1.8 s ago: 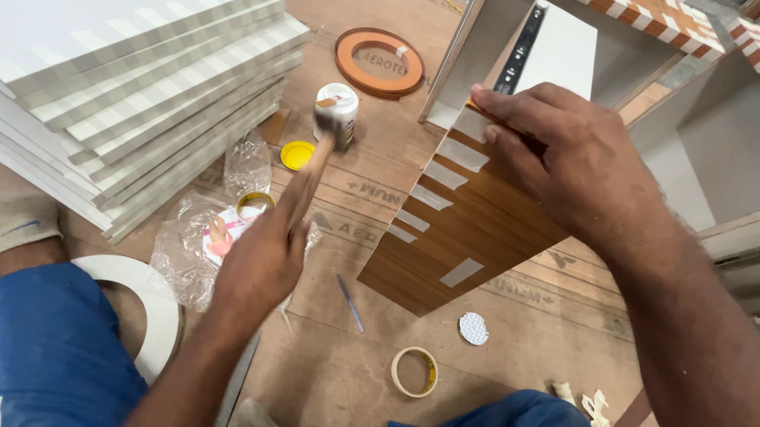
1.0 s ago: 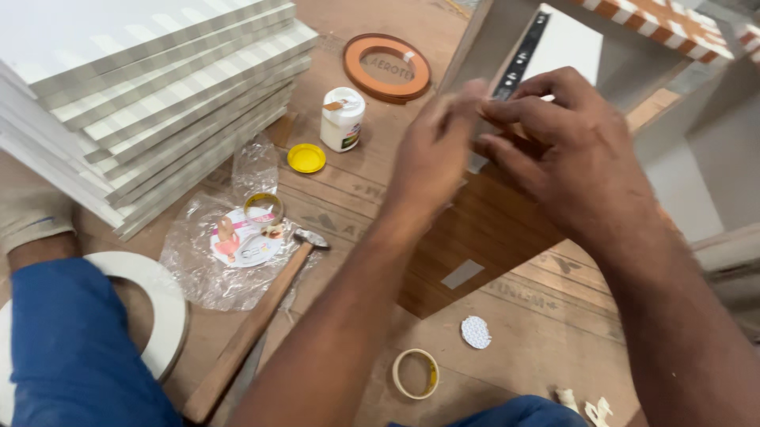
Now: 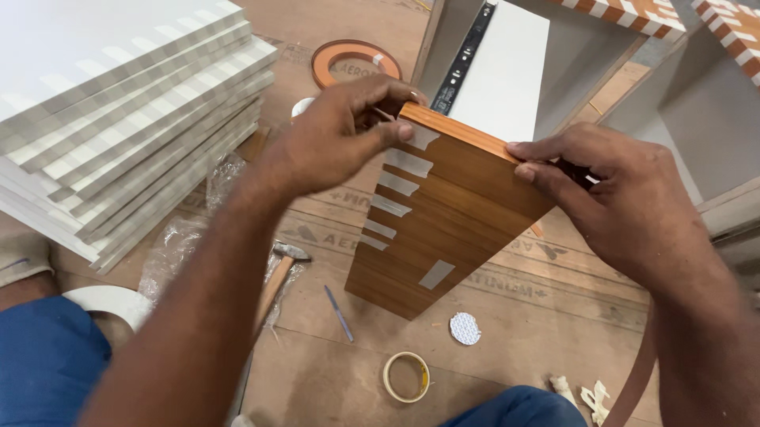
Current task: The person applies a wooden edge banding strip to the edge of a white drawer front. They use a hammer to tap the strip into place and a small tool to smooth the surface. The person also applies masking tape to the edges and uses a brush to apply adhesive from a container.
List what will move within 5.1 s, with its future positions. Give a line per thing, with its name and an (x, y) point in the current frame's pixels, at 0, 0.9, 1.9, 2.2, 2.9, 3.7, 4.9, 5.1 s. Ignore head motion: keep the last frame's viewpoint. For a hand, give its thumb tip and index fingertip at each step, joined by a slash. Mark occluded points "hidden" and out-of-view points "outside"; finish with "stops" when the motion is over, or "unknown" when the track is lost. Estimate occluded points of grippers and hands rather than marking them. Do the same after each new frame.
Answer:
wooden-handled hammer: (266, 302) (266, 302) (266, 302) (266, 302) (266, 302) (266, 302) (266, 302) (224, 317)
masking tape roll: (406, 377) (410, 366) (361, 235) (369, 181) (370, 165) (369, 160) (325, 361) (325, 356)
wood-grain edge banding strip: (487, 142) (468, 171) (468, 171) (468, 171) (468, 171) (468, 171) (390, 130) (408, 115)
left hand: (416, 125)/(419, 106) (423, 402)/(419, 362) (426, 257)/(426, 250) (401, 161)/(414, 197) (408, 154)/(415, 190) (408, 152)/(414, 189) (323, 340)/(318, 329) (257, 335)/(235, 307)
right hand: (521, 177)/(516, 157) (502, 337)/(523, 347) (437, 205)/(441, 207) (421, 82)/(443, 104) (430, 98)/(448, 106) (429, 94)/(443, 88) (398, 162)/(391, 96) (411, 152)/(423, 119)

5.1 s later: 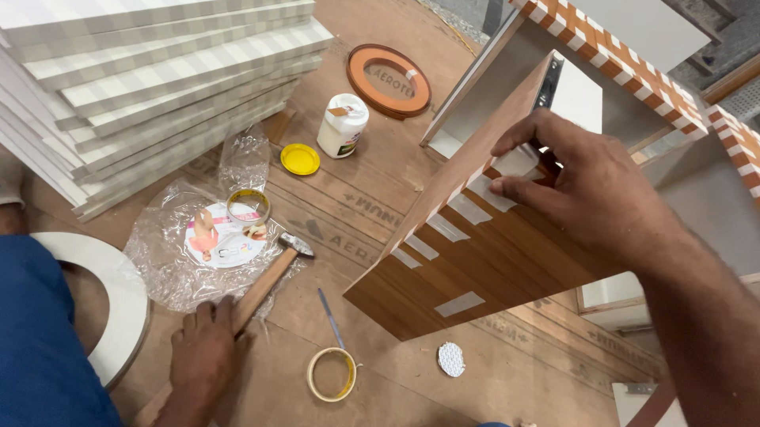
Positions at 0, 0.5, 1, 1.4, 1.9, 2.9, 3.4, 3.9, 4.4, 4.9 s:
wooden-handled hammer: (243, 314) (276, 283) (381, 216) (378, 218) (375, 200) (367, 236) (348, 278) (259, 332) (253, 340) hidden
wood-grain edge banding strip: (546, 164) (543, 177) (559, 179) (559, 181) (567, 180) (564, 183) (559, 182) (566, 182) (566, 179) (655, 233)
left hand: (248, 334)/(232, 299) (267, 313)/(262, 266) (382, 264)/(395, 194) (373, 271)/(391, 202) (371, 246)/(390, 179) (345, 278)/(366, 222) (328, 317)/(343, 264) (247, 386)/(239, 337) (248, 383)/(233, 333) (385, 262)/(391, 223)
right hand: (493, 192)/(508, 162) (496, 211)/(527, 140) (517, 215)/(572, 209) (517, 213)/(568, 206) (523, 216)/(574, 209) (516, 213)/(567, 204) (518, 216)/(569, 208) (508, 232)/(517, 148) (544, 249)/(551, 175) (636, 258)/(630, 237)

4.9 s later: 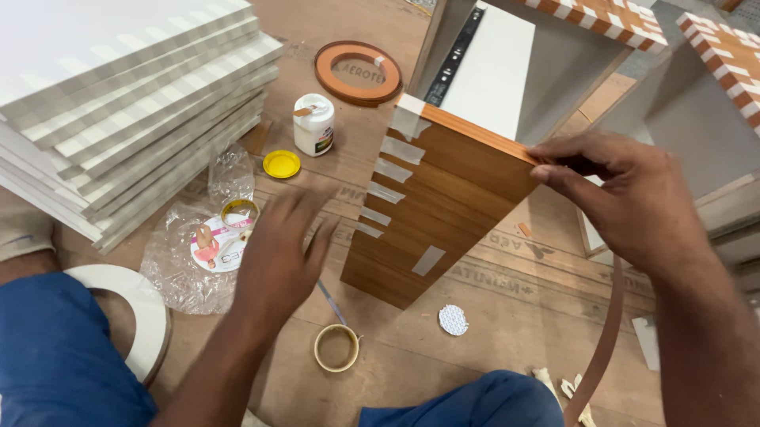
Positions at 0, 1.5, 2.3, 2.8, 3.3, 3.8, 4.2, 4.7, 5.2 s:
wood-grain edge banding strip: (511, 147) (533, 165) (536, 169) (530, 168) (537, 117) (530, 107) (511, 162) stops
left hand: (330, 230)/(328, 194) (517, 190)/(531, 149) (527, 175)/(537, 147) (550, 207)/(531, 140) (577, 124)/(525, 114) (572, 111)/(534, 79) (461, 135)/(441, 83) (448, 144)/(435, 101) (531, 171)/(521, 149)
right hand: (540, 177)/(537, 160) (550, 181)/(554, 168) (548, 193)/(545, 174) (542, 214)/(531, 192) (539, 179)/(539, 156) (528, 162)/(521, 142) (514, 206)/(498, 195) (508, 219)/(493, 201) (507, 218)/(492, 202)

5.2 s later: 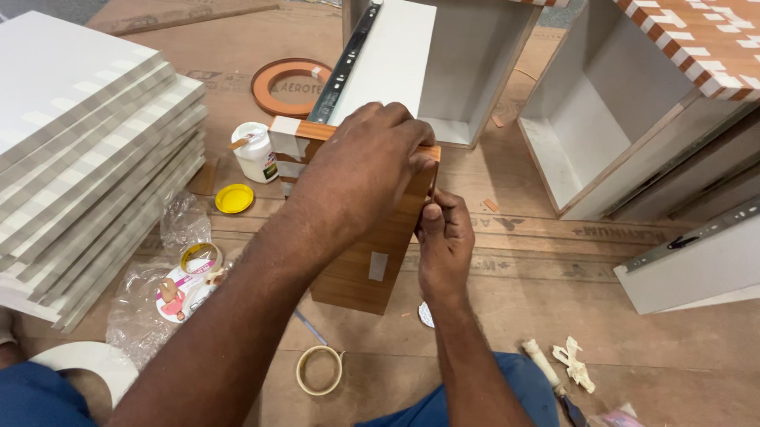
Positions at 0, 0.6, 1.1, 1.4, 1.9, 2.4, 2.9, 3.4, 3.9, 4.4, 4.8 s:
wood-grain edge banding strip: (432, 153) (419, 158) (388, 165) (406, 171) (413, 66) (433, 112) (435, 167) (423, 147) stops
white glue jar: (255, 152) (255, 152) (255, 152) (255, 152) (255, 152) (255, 152) (255, 152) (251, 146) (245, 144) (258, 183) (244, 226)
small flat glue spreader: (240, 144) (240, 144) (240, 144) (240, 144) (240, 144) (240, 144) (240, 144) (240, 144) (240, 144) (240, 144) (238, 212)
left hand: (432, 162)/(423, 140) (425, 198)/(423, 141) (418, 327)/(424, 289) (276, 397)/(277, 385) (277, 413)/(284, 399) (267, 389)/(267, 369) (231, 170)/(212, 159) (274, 154)/(201, 128) (266, 157)/(234, 144) (271, 204)/(248, 181) (230, 210)/(231, 211)
right hand: (435, 209)/(423, 195) (428, 213)/(416, 202) (423, 220)/(419, 207) (425, 268)/(422, 260) (569, 135)/(560, 120) (487, 147)/(496, 126) (462, 255)/(481, 225) (463, 257)/(487, 242) (463, 259)/(486, 250) (458, 261)/(480, 251) (461, 269)/(485, 259)

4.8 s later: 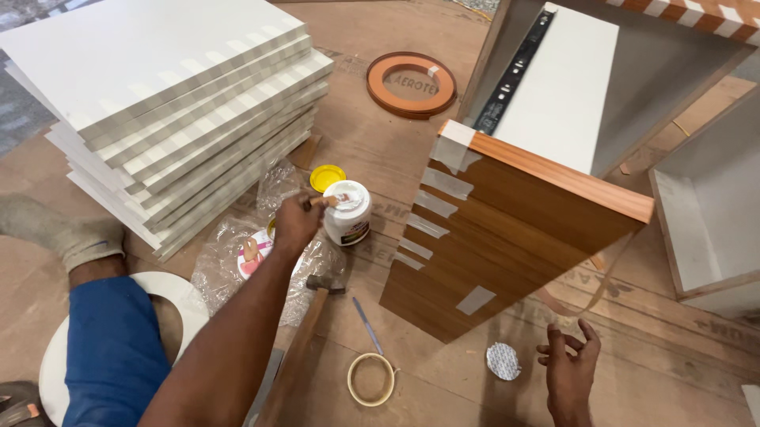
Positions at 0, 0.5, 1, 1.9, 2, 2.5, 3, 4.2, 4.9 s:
wood-grain edge banding strip: (644, 208) (644, 208) (644, 208) (644, 208) (644, 208) (644, 208) (663, 135) (719, 21) (740, 23)
small flat glue spreader: (329, 202) (332, 200) (304, 211) (306, 207) (303, 207) (322, 210) (315, 213) (471, 192) (527, 217)
left hand: (325, 200)/(324, 200) (335, 199)/(327, 197) (285, 207)/(287, 213) (286, 218)/(286, 215) (290, 221)/(288, 220) (309, 224)/(301, 217) (303, 257)/(321, 258) (463, 250)/(457, 199) (510, 279)/(528, 222)
right hand: (551, 329)/(581, 325) (558, 338)/(572, 335) (556, 343)/(567, 339) (402, 385)/(401, 369) (397, 379)/(394, 360) (612, 266)/(659, 211) (702, 198)/(690, 151) (742, 43)/outside (742, 51)/outside

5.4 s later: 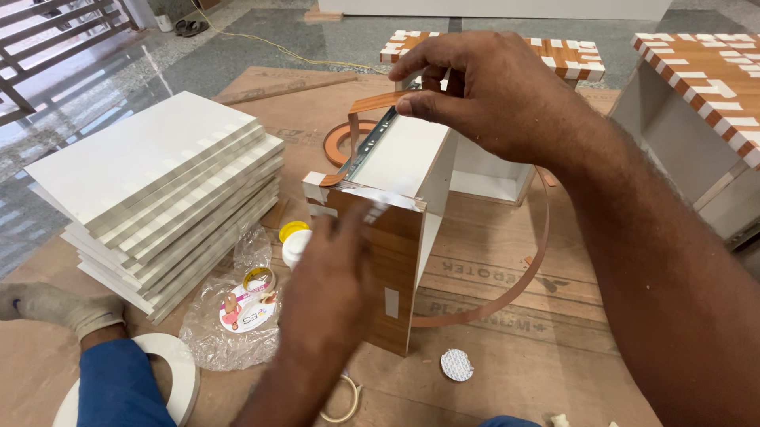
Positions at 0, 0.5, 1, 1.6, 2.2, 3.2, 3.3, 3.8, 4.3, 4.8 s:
wood-grain edge banding strip: (370, 103) (364, 103) (359, 102) (380, 107) (390, 119) (388, 124) (388, 123) (388, 119) (375, 111) (379, 115)
small flat glue spreader: (376, 211) (346, 207) (390, 196) (392, 210) (429, 211) (408, 254) (406, 262) (367, 210) (368, 213) (337, 196)
left hand: (360, 250)/(366, 210) (334, 250)/(332, 209) (382, 227)/(377, 201) (385, 237)/(380, 210) (381, 268)/(413, 222) (369, 308)/(396, 267) (374, 321)/(396, 276) (346, 254)/(350, 219) (348, 254)/(354, 217) (328, 234)/(327, 205)
right hand: (402, 111)/(400, 79) (393, 108)/(390, 77) (386, 105)/(386, 73) (415, 116)/(417, 85) (428, 138)/(428, 103) (427, 144)/(424, 112) (428, 145)/(425, 110) (430, 138)/(426, 108) (408, 125)/(408, 96) (413, 134)/(410, 103)

